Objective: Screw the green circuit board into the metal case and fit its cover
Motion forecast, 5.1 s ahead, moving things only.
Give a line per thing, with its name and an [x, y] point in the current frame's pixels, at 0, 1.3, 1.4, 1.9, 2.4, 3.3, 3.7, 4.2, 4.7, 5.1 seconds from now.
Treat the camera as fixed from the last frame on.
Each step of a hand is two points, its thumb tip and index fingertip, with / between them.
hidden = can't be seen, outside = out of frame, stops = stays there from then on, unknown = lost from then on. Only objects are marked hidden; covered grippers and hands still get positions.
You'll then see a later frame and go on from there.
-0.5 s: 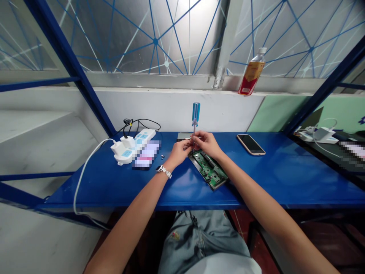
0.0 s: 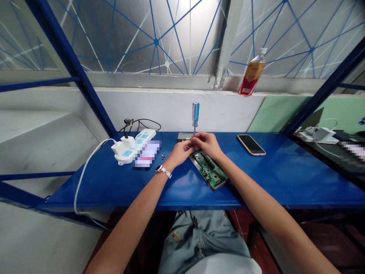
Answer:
blue-handled screwdriver: [195, 125] [197, 125] [197, 125] [197, 124] [208, 122] [223, 127] [231, 134] [255, 146] [253, 147] [247, 142]
left hand: [196, 148]/[197, 145] [196, 147]/[195, 146] [196, 147]/[196, 145] [195, 148]/[196, 147] [192, 147]/[192, 146] [191, 145]/[191, 146] [194, 150]/[194, 151] [167, 159]/[169, 160] [165, 156]/[168, 158] [184, 152]/[184, 150]
right hand: [193, 139]/[192, 140] [192, 138]/[194, 140] [193, 138]/[193, 139] [193, 138]/[194, 137] [200, 135]/[200, 133] [210, 130]/[213, 132] [218, 135]/[220, 137] [240, 148]/[243, 149] [238, 150]/[242, 151] [240, 141]/[237, 146]

